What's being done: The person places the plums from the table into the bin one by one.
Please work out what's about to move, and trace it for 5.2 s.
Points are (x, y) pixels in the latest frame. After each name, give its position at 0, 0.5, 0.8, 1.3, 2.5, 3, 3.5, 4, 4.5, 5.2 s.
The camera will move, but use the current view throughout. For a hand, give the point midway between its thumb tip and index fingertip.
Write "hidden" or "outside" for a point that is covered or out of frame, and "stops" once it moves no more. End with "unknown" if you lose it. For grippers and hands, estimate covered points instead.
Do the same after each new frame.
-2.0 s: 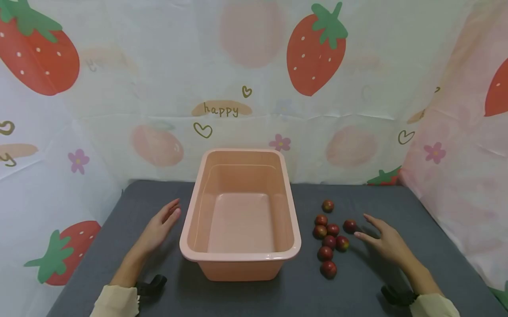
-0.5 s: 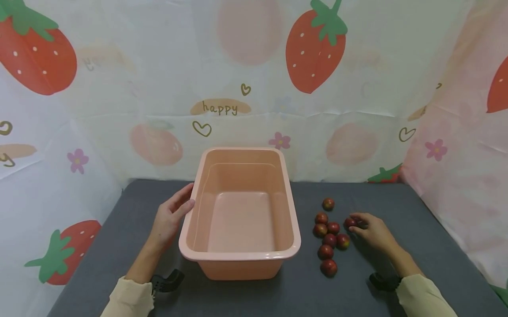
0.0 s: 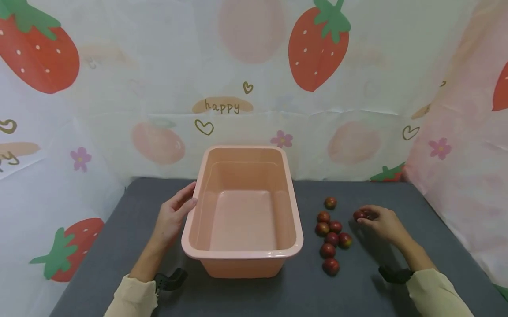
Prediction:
dark red plum: (360, 216) (358, 200) (354, 189) (341, 167) (266, 140) (239, 152) (229, 163) (230, 170) (231, 172) (232, 199)
right hand: (347, 211) (347, 195) (343, 184) (331, 166) (261, 143) (234, 153) (225, 166) (227, 171) stops

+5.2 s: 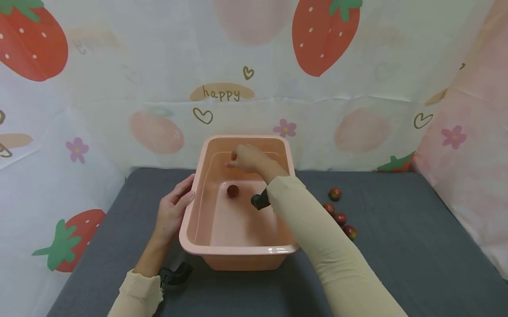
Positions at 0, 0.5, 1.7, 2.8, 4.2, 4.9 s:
right hand: (229, 165) (224, 155) (311, 170) (340, 222) stops

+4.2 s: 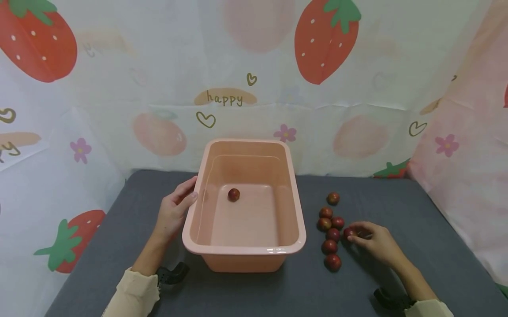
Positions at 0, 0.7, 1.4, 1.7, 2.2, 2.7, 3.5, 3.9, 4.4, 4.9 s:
red and yellow plum: (349, 234) (350, 232) (354, 230) (355, 224) (356, 211) (361, 189) (348, 157) (336, 145) (307, 135) (283, 133)
right hand: (338, 227) (340, 224) (343, 223) (345, 217) (346, 205) (352, 185) (340, 155) (327, 146) (301, 135) (276, 132)

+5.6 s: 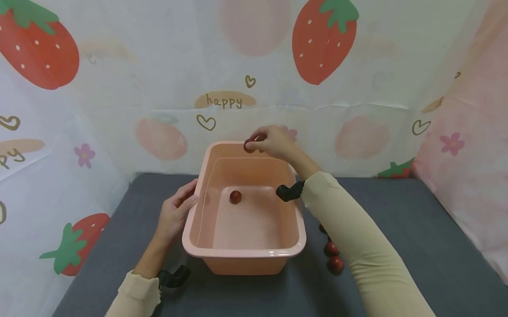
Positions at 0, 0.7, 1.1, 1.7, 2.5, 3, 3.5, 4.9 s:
red and yellow plum: (249, 145) (240, 158) (240, 163) (243, 168) (267, 192) stops
right hand: (245, 146) (236, 159) (235, 165) (238, 170) (240, 169) (235, 163) (240, 154) (324, 201)

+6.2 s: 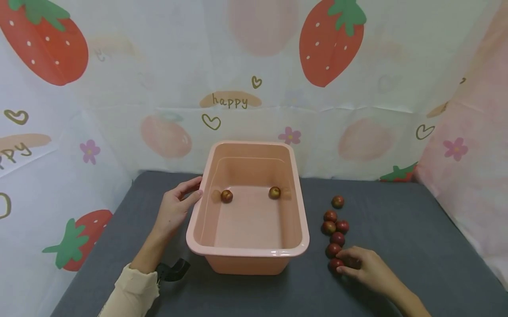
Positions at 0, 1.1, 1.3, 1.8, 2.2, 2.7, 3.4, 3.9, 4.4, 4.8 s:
dark red plum: (336, 266) (336, 268) (337, 267) (349, 240) (347, 217) (332, 189) (306, 153) (281, 141) (260, 148) (253, 158)
right hand: (327, 256) (324, 258) (326, 257) (337, 232) (335, 212) (323, 185) (299, 153) (274, 142) (255, 149) (248, 159)

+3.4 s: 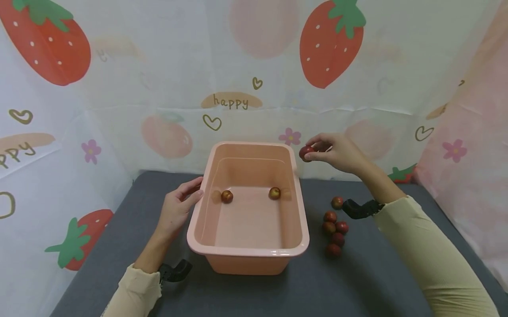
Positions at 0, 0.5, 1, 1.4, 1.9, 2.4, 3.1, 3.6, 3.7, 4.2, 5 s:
dark red plum: (306, 154) (281, 142) (261, 149) (254, 158) (253, 167) (255, 170) (261, 191) stops
right hand: (299, 154) (275, 143) (255, 149) (248, 159) (248, 168) (249, 170) (249, 168) (248, 164) (250, 158) (272, 148) (314, 181)

